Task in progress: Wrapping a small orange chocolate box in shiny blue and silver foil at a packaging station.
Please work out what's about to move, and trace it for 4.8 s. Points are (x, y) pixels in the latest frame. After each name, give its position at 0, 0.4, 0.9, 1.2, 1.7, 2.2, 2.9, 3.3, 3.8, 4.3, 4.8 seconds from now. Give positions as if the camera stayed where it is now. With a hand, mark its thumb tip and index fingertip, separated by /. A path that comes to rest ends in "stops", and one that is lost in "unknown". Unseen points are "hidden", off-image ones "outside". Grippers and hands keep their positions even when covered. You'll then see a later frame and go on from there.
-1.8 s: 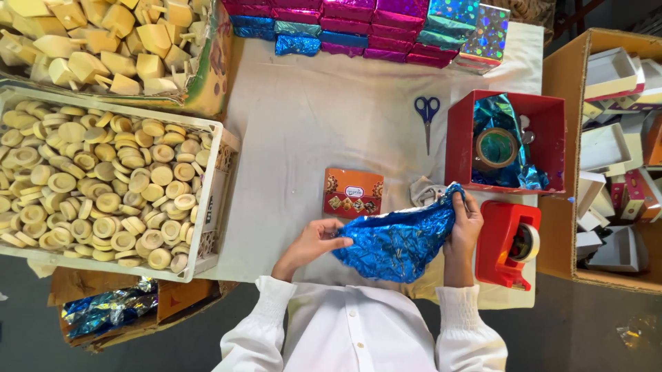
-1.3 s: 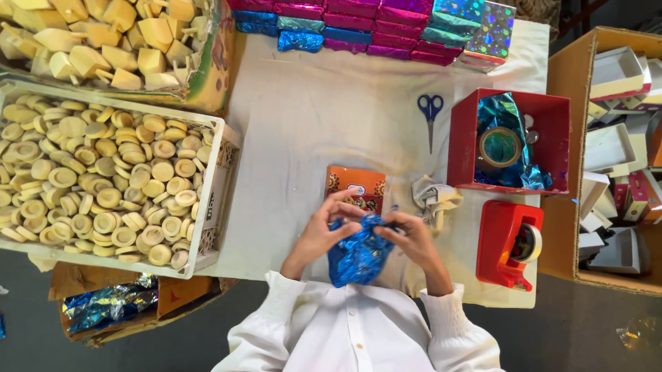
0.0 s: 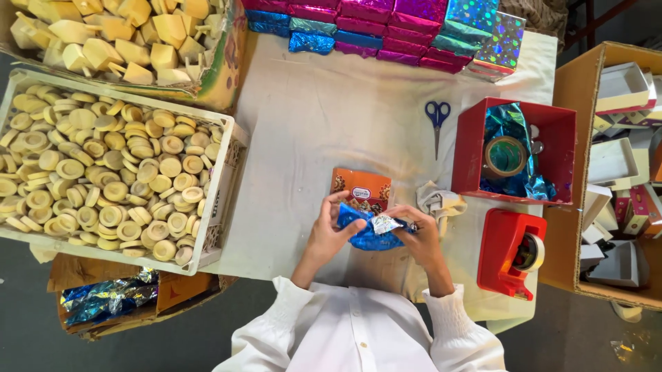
blue and silver foil sheet: (374, 229) (373, 234) (370, 231) (376, 226) (379, 227) (370, 228) (384, 232) (382, 229) (382, 255) (359, 240) (361, 229)
left hand: (365, 227)/(348, 191) (378, 230)/(359, 192) (366, 211)/(353, 189) (354, 205)/(338, 184) (346, 210)/(330, 193) (333, 201)/(323, 191) (357, 223)/(354, 224) (365, 254)/(362, 209) (376, 273)/(375, 211) (355, 249)/(355, 234) (356, 245)/(359, 233)
right hand: (389, 229)/(385, 219) (391, 221)/(393, 218) (394, 241)/(396, 231) (416, 226)/(416, 220) (433, 217)/(427, 216) (414, 221)/(410, 223) (431, 209)/(428, 208) (434, 207)/(452, 193) (379, 245)/(376, 226) (385, 250)/(383, 234) (385, 246)/(387, 238)

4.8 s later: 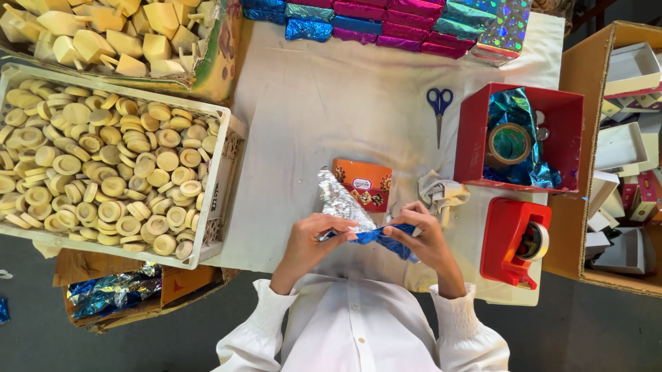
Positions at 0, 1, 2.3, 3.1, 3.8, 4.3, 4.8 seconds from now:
blue and silver foil sheet: (359, 222) (374, 263) (385, 257) (365, 241) (326, 201) (330, 214) (369, 184)
left hand: (354, 238)/(357, 226) (351, 226)/(353, 209) (367, 236)/(366, 228) (319, 205)/(318, 207) (305, 183)/(302, 179) (322, 194)/(318, 190) (292, 185)/(292, 177)
right hand: (384, 238)/(386, 230) (380, 239)/(379, 237) (377, 223)/(376, 225) (372, 251)/(380, 237) (371, 198)/(406, 167) (341, 207)/(354, 168) (394, 168)/(384, 168)

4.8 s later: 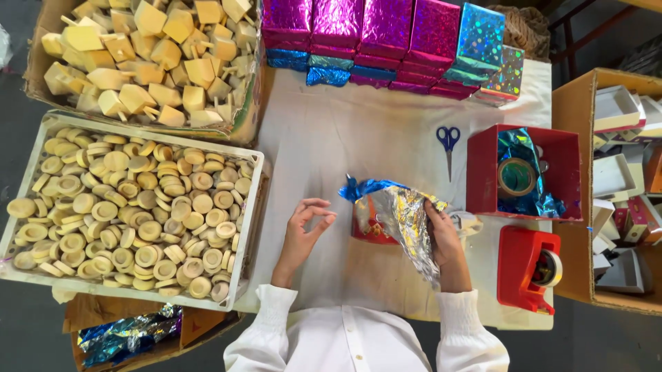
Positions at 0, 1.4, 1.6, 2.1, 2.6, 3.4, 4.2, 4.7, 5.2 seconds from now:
blue and silver foil sheet: (403, 217) (382, 213) (373, 238) (361, 230) (360, 235) (364, 242) (363, 244) (359, 239) (361, 236)
left hand: (335, 222)/(335, 214) (277, 206)/(282, 206) (347, 217)/(343, 207) (366, 217)/(367, 208) (366, 211)/(368, 193) (376, 223)/(372, 217) (373, 237)/(381, 231) (372, 241)/(379, 237) (372, 244)/(379, 241)
right hand: (428, 202)/(416, 201) (430, 215)/(427, 218) (407, 224)/(406, 221) (401, 213)/(409, 191) (382, 216)/(383, 208) (383, 218)/(385, 217) (389, 224)/(387, 226) (388, 225)/(387, 228) (387, 238)/(386, 229)

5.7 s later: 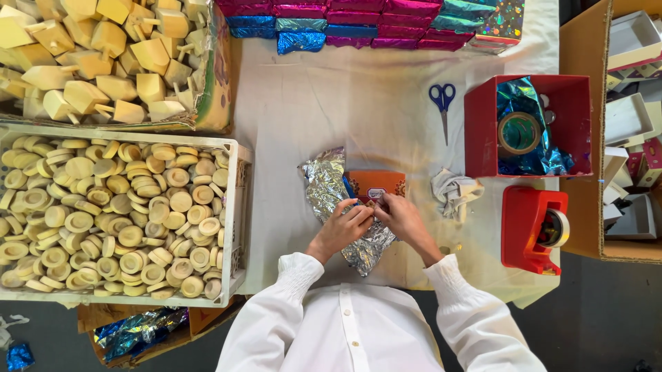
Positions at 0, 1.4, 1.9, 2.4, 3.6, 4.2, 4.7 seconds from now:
blue and silver foil sheet: (344, 212) (345, 211) (344, 210) (342, 213) (353, 213) (356, 239) (358, 245)
left hand: (366, 222)/(370, 216) (368, 220)/(367, 213) (368, 216)/(366, 213) (356, 209)/(358, 208) (351, 226)/(365, 200) (355, 225)/(354, 222) (365, 233)/(368, 209)
right hand: (375, 209)/(382, 207) (376, 224)/(377, 218) (378, 227)/(378, 221) (371, 239)/(368, 233) (384, 227)/(386, 219) (378, 234)/(381, 226) (377, 234)/(377, 227)

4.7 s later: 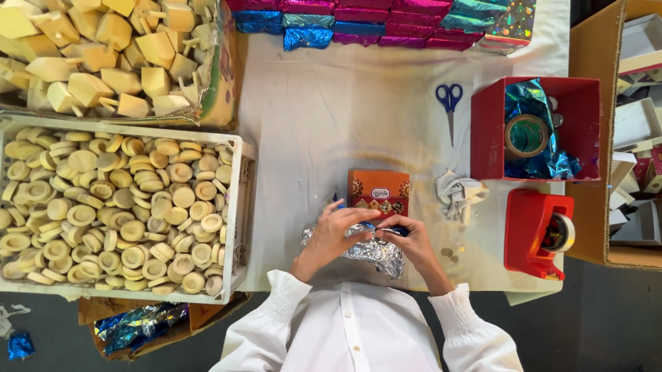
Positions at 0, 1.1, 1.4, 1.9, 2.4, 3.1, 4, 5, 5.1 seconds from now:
blue and silver foil sheet: (362, 246) (352, 254) (360, 257) (335, 240) (359, 227) (358, 208) (368, 221) (367, 212) (368, 213)
left hand: (370, 235)/(374, 210) (368, 227)/(371, 223) (367, 237)/(366, 204) (357, 231)/(356, 219) (359, 244)/(361, 237) (362, 244)/(364, 238) (365, 244)/(364, 239) (371, 231)/(372, 222) (372, 232)/(372, 222)
right hand: (381, 235)/(381, 228) (381, 233)/(384, 224) (383, 228)/(380, 223) (379, 236)/(378, 229) (387, 248)/(385, 245) (384, 245)/(375, 235) (385, 242)/(387, 233) (382, 231)/(388, 227) (382, 229)/(387, 226)

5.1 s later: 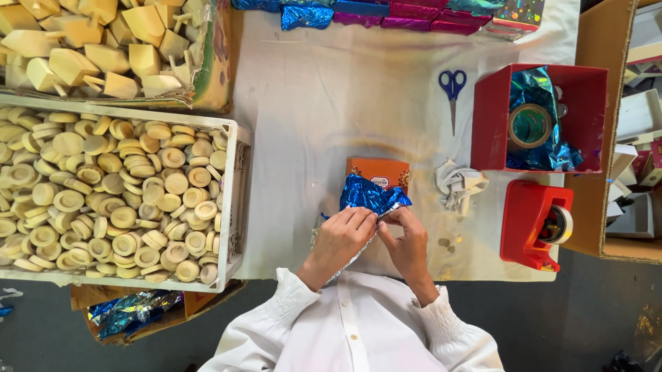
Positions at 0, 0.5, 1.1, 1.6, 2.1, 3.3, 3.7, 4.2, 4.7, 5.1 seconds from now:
blue and silver foil sheet: (368, 207) (367, 215) (373, 213) (365, 214) (367, 214) (397, 206) (406, 210) (388, 201) (365, 200) (361, 183)
left hand: (372, 226)/(372, 217) (369, 214)/(368, 211) (367, 214)/(367, 213) (368, 221)/(368, 219) (363, 219)/(364, 219) (313, 229)/(287, 202) (367, 229)/(334, 175) (340, 202)/(342, 200) (353, 219)/(371, 202) (354, 196)/(336, 169)
right hand: (381, 223)/(387, 220) (380, 221)/(382, 217) (399, 214)/(399, 216) (384, 218)/(391, 212) (377, 221)/(385, 215) (420, 208)/(432, 201) (414, 211)/(416, 201) (381, 210)/(397, 186) (376, 216)/(383, 182) (411, 203)/(416, 193)

